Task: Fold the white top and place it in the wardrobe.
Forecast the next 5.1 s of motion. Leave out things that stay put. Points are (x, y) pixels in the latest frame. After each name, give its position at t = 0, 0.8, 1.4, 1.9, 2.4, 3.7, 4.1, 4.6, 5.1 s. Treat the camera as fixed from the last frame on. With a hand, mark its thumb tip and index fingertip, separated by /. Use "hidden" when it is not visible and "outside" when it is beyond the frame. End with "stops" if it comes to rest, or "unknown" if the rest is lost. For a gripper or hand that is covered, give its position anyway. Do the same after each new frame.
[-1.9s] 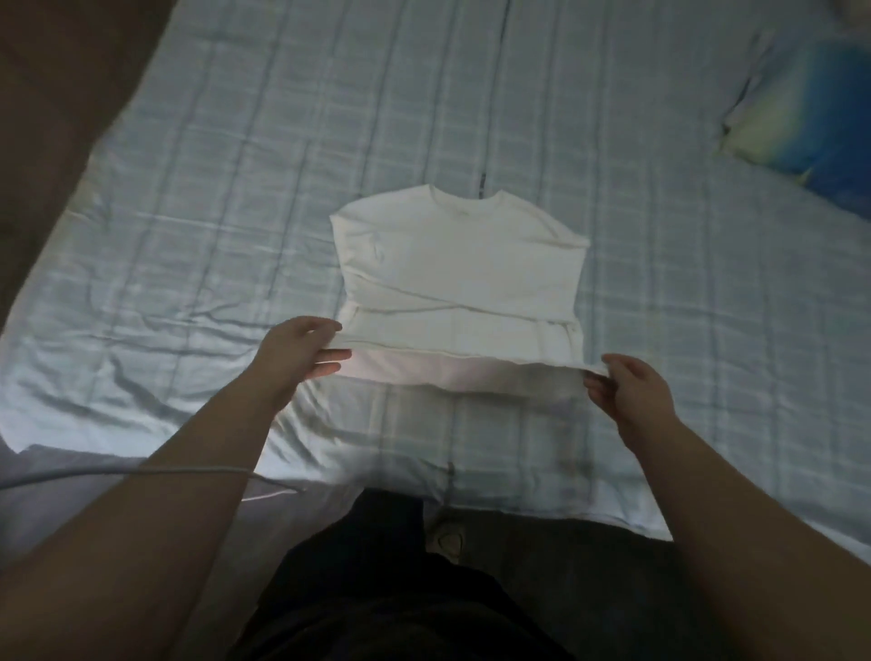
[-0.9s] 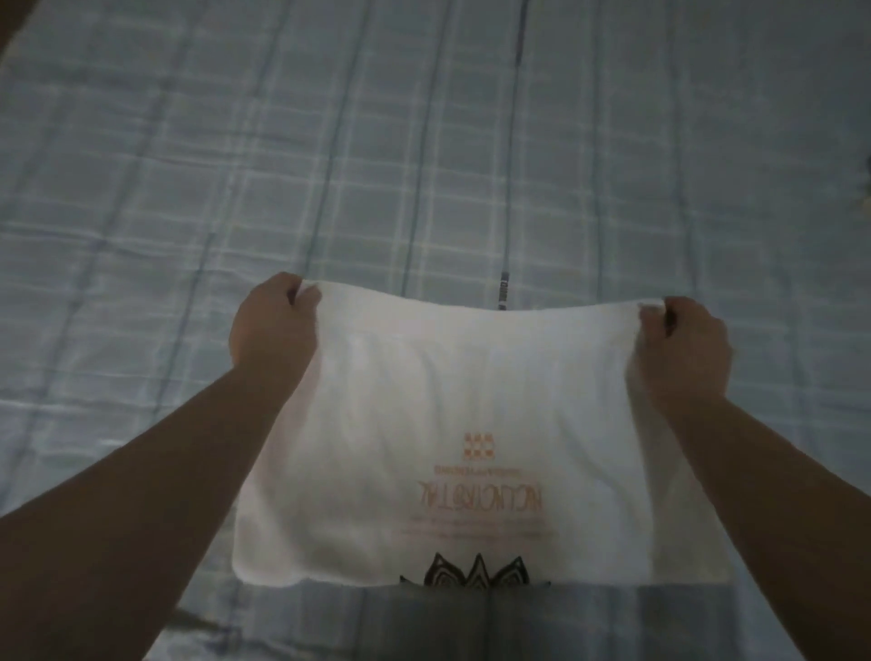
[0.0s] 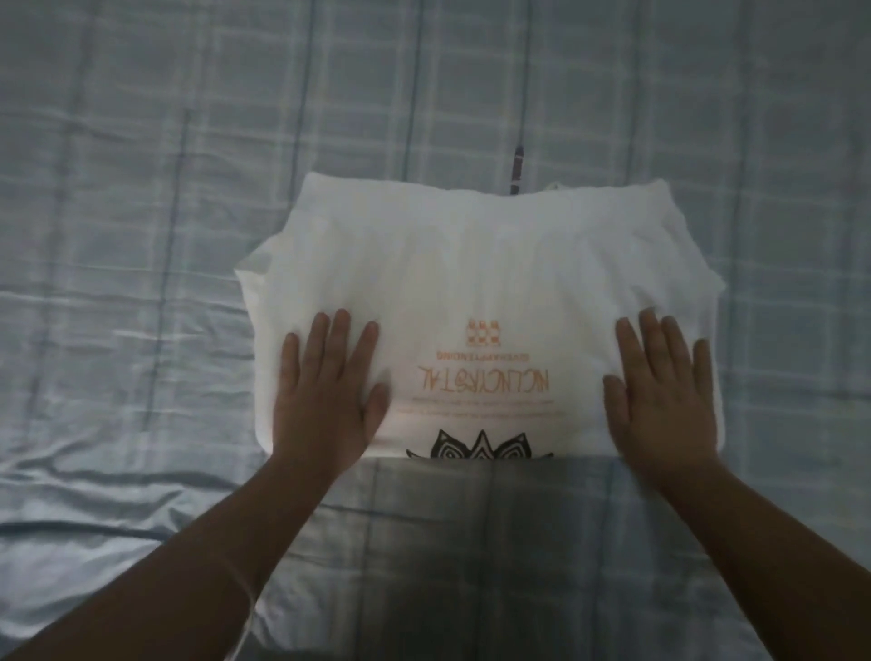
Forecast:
white top with mandala print: (483, 324) (495, 323) (497, 322) (366, 324) (348, 328) (365, 324) (362, 338) (364, 379) (376, 317)
left hand: (380, 381)/(364, 328) (759, 274)/(700, 261) (727, 260)/(687, 249) (308, 221)/(315, 198) (233, 262)/(245, 244) (331, 449)/(335, 353) (299, 453)/(320, 371) (291, 509)/(330, 422) (288, 275)/(277, 282)
right hand: (612, 376)/(628, 325) (686, 403)/(704, 397) (686, 416)/(694, 408) (320, 444)/(333, 370) (246, 460)/(263, 383) (415, 461)/(406, 365) (441, 442)/(426, 374) (449, 497)/(422, 417) (462, 239)/(475, 271)

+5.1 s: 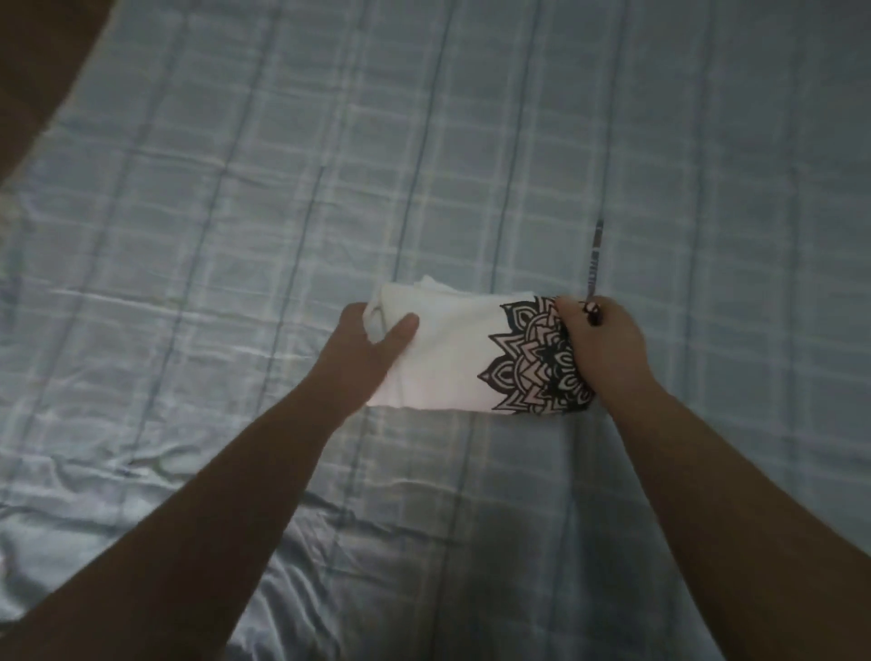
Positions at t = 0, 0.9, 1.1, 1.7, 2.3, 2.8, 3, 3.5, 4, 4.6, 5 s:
white top with mandala print: (479, 354) (481, 348) (477, 335) (478, 335) (471, 345) (456, 453) outside hidden hidden hidden hidden
left hand: (418, 311)/(390, 316) (466, 375)/(463, 325) (469, 362)/(461, 307) (466, 346)/(464, 296) (416, 296)/(378, 319) (361, 383)/(379, 384) (54, 573)/(159, 478) unknown
right hand: (561, 294)/(566, 322) (498, 371)/(510, 321) (496, 344)/(512, 295) (505, 339)/(509, 297) (550, 317)/(569, 347) (565, 379)/(561, 373) (592, 542)/(562, 482) unknown

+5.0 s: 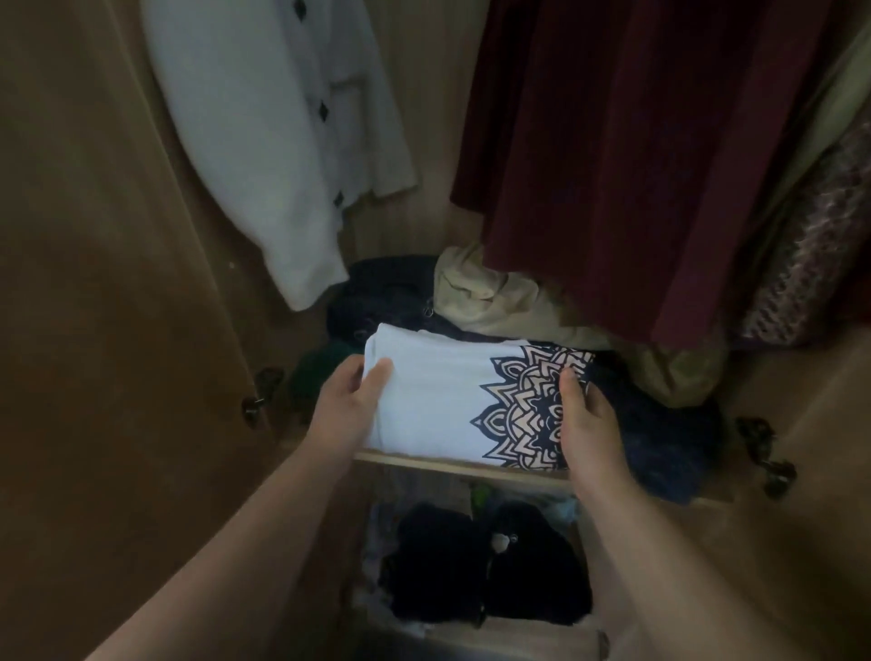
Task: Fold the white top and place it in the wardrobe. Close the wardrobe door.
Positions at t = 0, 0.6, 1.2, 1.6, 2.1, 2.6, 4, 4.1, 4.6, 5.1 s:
white top with mandala print: (474, 401) (485, 412) (496, 414) (490, 411) (496, 398) (483, 390) stops
wooden wardrobe door: (803, 532) (803, 532) (803, 532) (803, 532) (803, 532) (803, 532) (746, 391) (726, 359) (694, 284) (640, 326)
left hand: (385, 357)/(389, 365) (426, 366)/(417, 385) (440, 365)/(418, 375) (491, 398)/(487, 372) (494, 390)/(485, 358) outside/(581, 563) outside/(527, 576) (490, 597)/(471, 519) (445, 433)/(441, 388) (406, 526)/(392, 467)
right hand: (565, 367)/(552, 377) (539, 370)/(548, 386) (556, 362)/(572, 380) (504, 398)/(511, 379) (536, 386)/(536, 362) outside/(714, 638) outside/(671, 631) (556, 580)/(595, 551) (500, 408)/(522, 405) (475, 512)/(485, 444)

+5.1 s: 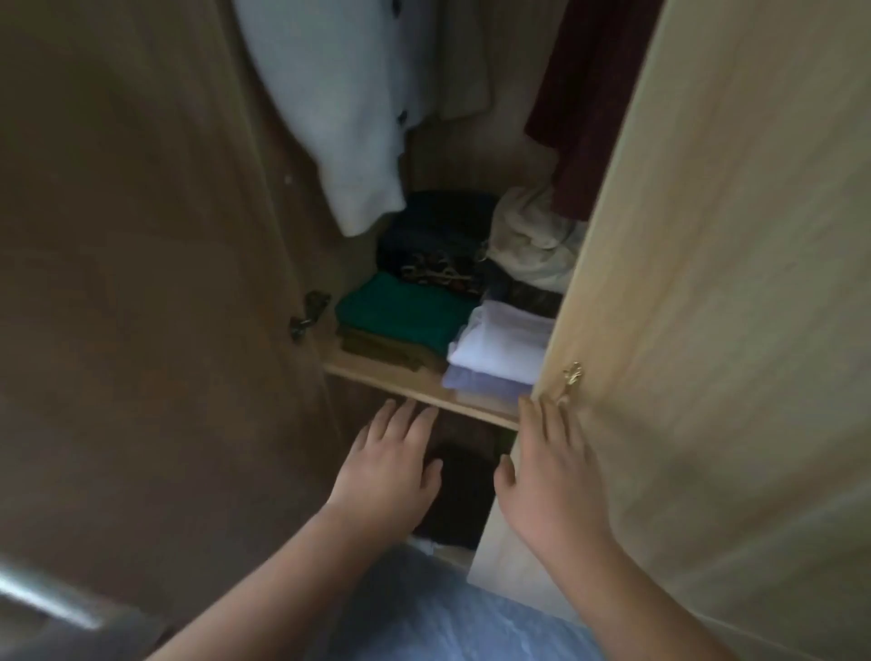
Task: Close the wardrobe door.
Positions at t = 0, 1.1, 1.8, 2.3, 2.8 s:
wooden wardrobe door: (735, 300) (735, 300) (735, 300) outside outside
wooden wardrobe door: (143, 300) (99, 271) (389, 239) (406, 146) (396, 142)
left hand: (435, 462)/(429, 405) outside/(19, 484) (426, 476)/(388, 374) (538, 363)/(510, 269) (551, 328)/(521, 248)
right hand: (506, 462)/(526, 399) outside/(23, 518) (450, 508)/(473, 415) (589, 321)/(588, 248) (584, 281)/(580, 216)

